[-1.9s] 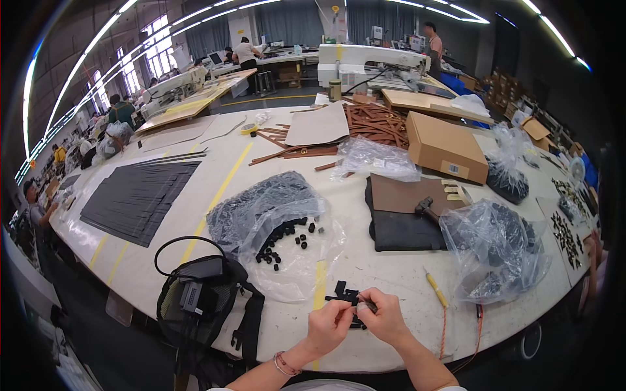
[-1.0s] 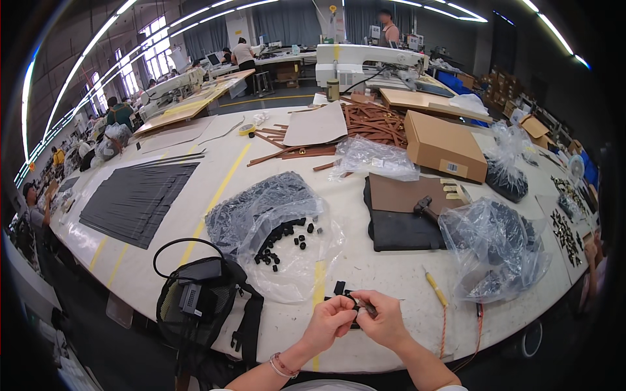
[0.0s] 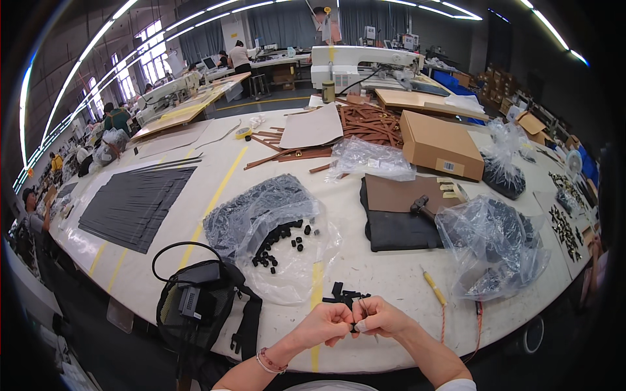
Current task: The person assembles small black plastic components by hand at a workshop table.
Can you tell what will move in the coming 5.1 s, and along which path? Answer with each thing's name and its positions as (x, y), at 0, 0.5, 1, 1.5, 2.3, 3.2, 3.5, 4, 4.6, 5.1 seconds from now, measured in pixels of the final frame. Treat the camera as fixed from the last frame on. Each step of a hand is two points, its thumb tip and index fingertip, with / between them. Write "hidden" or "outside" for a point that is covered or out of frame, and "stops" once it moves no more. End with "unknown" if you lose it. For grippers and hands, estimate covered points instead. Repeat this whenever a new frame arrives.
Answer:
metal tweezers: (364, 310) (358, 301) (354, 318) (352, 300) (351, 310) (364, 271) (360, 289) (355, 296) (351, 313) (362, 308)
small black loop piece: (354, 327) (344, 305) (347, 315) (345, 298) (344, 306) hidden hidden hidden hidden hidden
small black loop piece: hidden hidden hidden hidden hidden hidden (348, 302) (347, 304) (346, 310) (352, 313)
left hand: (350, 327)/(347, 327) (339, 306)/(341, 301) (340, 314)/(349, 310) (338, 299)/(339, 294) (343, 307)/(344, 302) (327, 294)/(330, 291) (339, 302)/(343, 300) (340, 303)/(344, 304) (341, 305)/(344, 308) (348, 316)/(347, 316)
right hand: (358, 327)/(362, 323) (355, 306)/(354, 302) (356, 318)/(355, 323) (352, 300)/(353, 300) (350, 309)/(347, 301) (354, 283)/(354, 284) (360, 295)/(359, 296) (354, 310)/(349, 310) (353, 310)/(353, 304) (358, 316)/(353, 307)

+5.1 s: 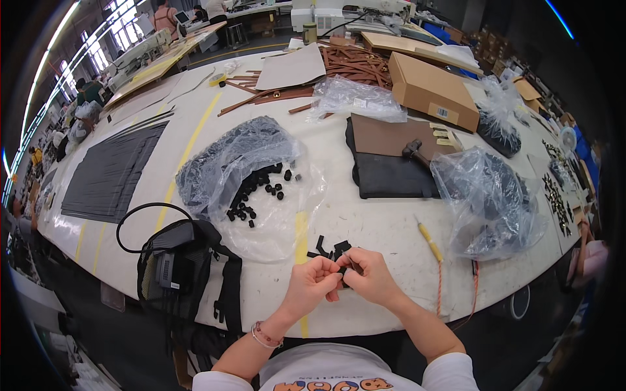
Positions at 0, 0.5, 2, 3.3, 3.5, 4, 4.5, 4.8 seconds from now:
metal tweezers: (353, 264) (351, 259) (339, 255) (346, 236) (326, 233) (344, 249) (350, 253) (349, 251)
small black loop piece: (342, 271) (340, 264) (332, 255) hidden hidden hidden hidden hidden
small black loop piece: hidden hidden hidden hidden hidden (328, 248) (335, 262) (336, 252)
left hand: (337, 274)/(337, 273) (336, 268)/(333, 266) (329, 262)/(330, 256) (284, 223)/(275, 211) (304, 252)/(300, 240) (320, 249)/(323, 245) (328, 256)/(329, 256) (332, 259)/(330, 259)
right hand: (349, 273)/(342, 263) (342, 267)/(344, 263) (344, 258)/(343, 257) (341, 243)/(345, 233) (330, 237)/(325, 227) (337, 255)/(337, 249) (341, 263)/(337, 260) (343, 255)/(342, 250)

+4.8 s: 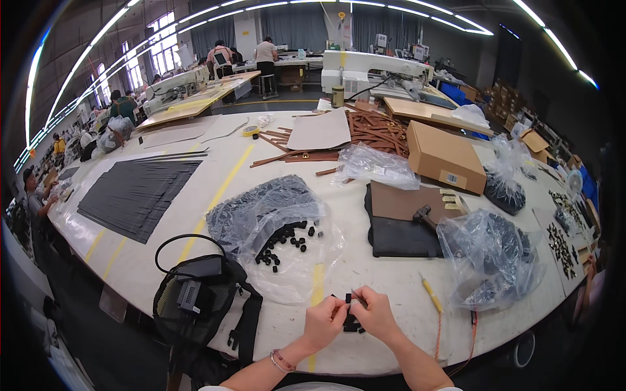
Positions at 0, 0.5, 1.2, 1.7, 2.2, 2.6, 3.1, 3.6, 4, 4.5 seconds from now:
metal tweezers: (360, 299) (363, 307) (369, 309) (355, 309) (354, 321) (352, 308) (366, 307) (374, 295) (379, 287) (361, 285)
small black loop piece: (348, 299) (352, 307) (354, 323) (345, 306) (348, 318) (346, 305) (345, 298) (354, 307) hidden hidden
left hand: (345, 305)/(343, 305) (349, 307)/(350, 309) (353, 323)/(352, 321) (341, 305)/(345, 300) (342, 318)/(349, 314) (341, 307)/(346, 304) (340, 298)/(343, 296) (348, 313)/(349, 304) (314, 278)/(304, 269) (339, 302)/(339, 291)
right hand: (355, 303)/(354, 299) (357, 309)/(358, 305) (358, 323)/(362, 321) (361, 312)/(355, 311) (357, 321)/(355, 324) (352, 312)/(354, 311) (356, 307)/(358, 303) (360, 307)/(359, 310) (378, 289)/(375, 285) (367, 294)/(366, 293)

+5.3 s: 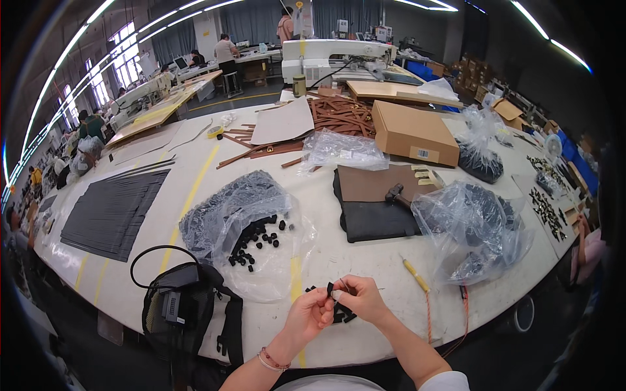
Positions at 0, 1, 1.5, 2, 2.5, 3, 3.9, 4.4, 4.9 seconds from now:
metal tweezers: (344, 290) (347, 293) (341, 300) (346, 299) (345, 299) (343, 296) (335, 309) (339, 297) (341, 281)
small black loop piece: (330, 289) (329, 289) (331, 298) (335, 309) (331, 309) (328, 294) (328, 305) (328, 295) hidden
left hand: (323, 290)/(328, 294) (326, 292)/(325, 292) (326, 294)/(328, 298) (329, 308)/(329, 307) (330, 309)/(327, 308) (322, 295)/(321, 292) (325, 305)/(331, 303) (326, 299)/(322, 292) (299, 292)/(297, 284)
right hand: (337, 292)/(336, 291) (339, 293)/(337, 287) (339, 299)/(337, 294) (340, 308)/(338, 305) (337, 312)/(342, 310) (341, 298)/(339, 292) (337, 312)/(336, 315) (337, 297)/(338, 297) (337, 284)/(339, 279)

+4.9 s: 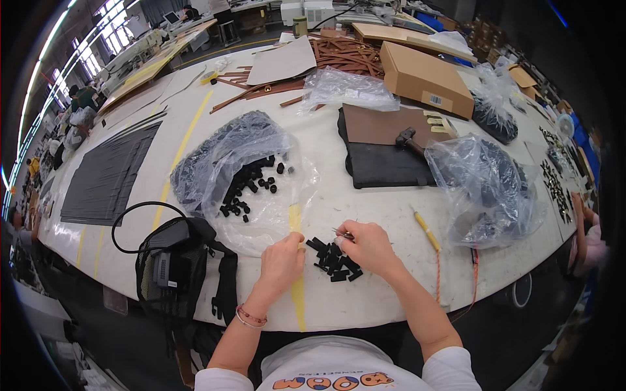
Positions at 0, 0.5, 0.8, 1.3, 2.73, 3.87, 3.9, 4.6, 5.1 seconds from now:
metal tweezers: (345, 235) (338, 228) (325, 233) (343, 240) (345, 248) (346, 248) (347, 248) (339, 265) (337, 272)
small black loop piece: hidden hidden hidden (327, 252) (331, 253) (334, 252) (334, 252) (328, 261) (328, 269)
left hand: (299, 246)/(296, 237) (311, 246)/(311, 237) (312, 247)/(309, 239) (319, 247)/(322, 249) (332, 262)/(332, 262) (334, 261)/(329, 262) (333, 261)/(329, 262) (322, 261)/(328, 256) (321, 268)/(331, 264)
right hand: (341, 238)/(344, 232) (333, 236)/(336, 236) (332, 237)/(333, 235) (333, 252)/(331, 252) (338, 261)/(336, 251) (339, 255)/(344, 254) (339, 255)/(343, 254) (342, 266)/(336, 267) (340, 273)/(339, 277)

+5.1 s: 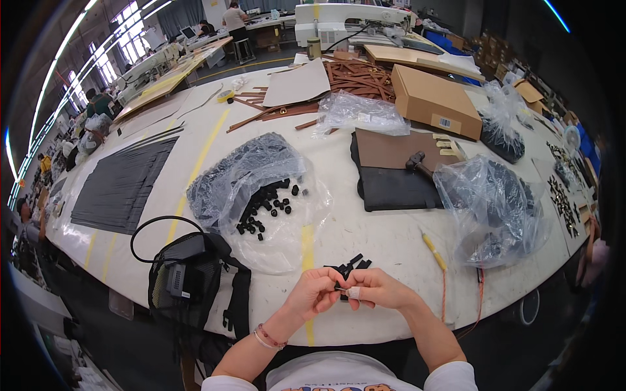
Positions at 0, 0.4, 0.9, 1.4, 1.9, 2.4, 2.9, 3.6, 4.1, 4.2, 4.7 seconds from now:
metal tweezers: (346, 289) (349, 262) (343, 270) (368, 249) (355, 254) (378, 246) (387, 253) (383, 252) (366, 261) stops
small black loop piece: (337, 286) (341, 257) (334, 266) hidden hidden hidden hidden hidden hidden hidden hidden
small black loop piece: hidden hidden hidden hidden hidden (331, 250) (335, 252) (333, 257) (345, 266) stops
left hand: (331, 285)/(341, 281) (336, 268)/(335, 260) (333, 272)/(329, 262) (297, 245)/(292, 236) (327, 266)/(328, 262) (325, 250)/(327, 248) (328, 251)/(331, 249) (325, 256)/(328, 252) (341, 269)/(343, 264) stops
right hand: (349, 291)/(347, 294) (349, 263)/(348, 262) (345, 271)/(345, 270) (361, 252)/(363, 246) (348, 260)/(347, 260) (373, 237)/(357, 240) (376, 253)/(364, 240) (372, 256)/(363, 231) (357, 264)/(351, 260) (355, 267)/(350, 265) (357, 274)/(354, 271)

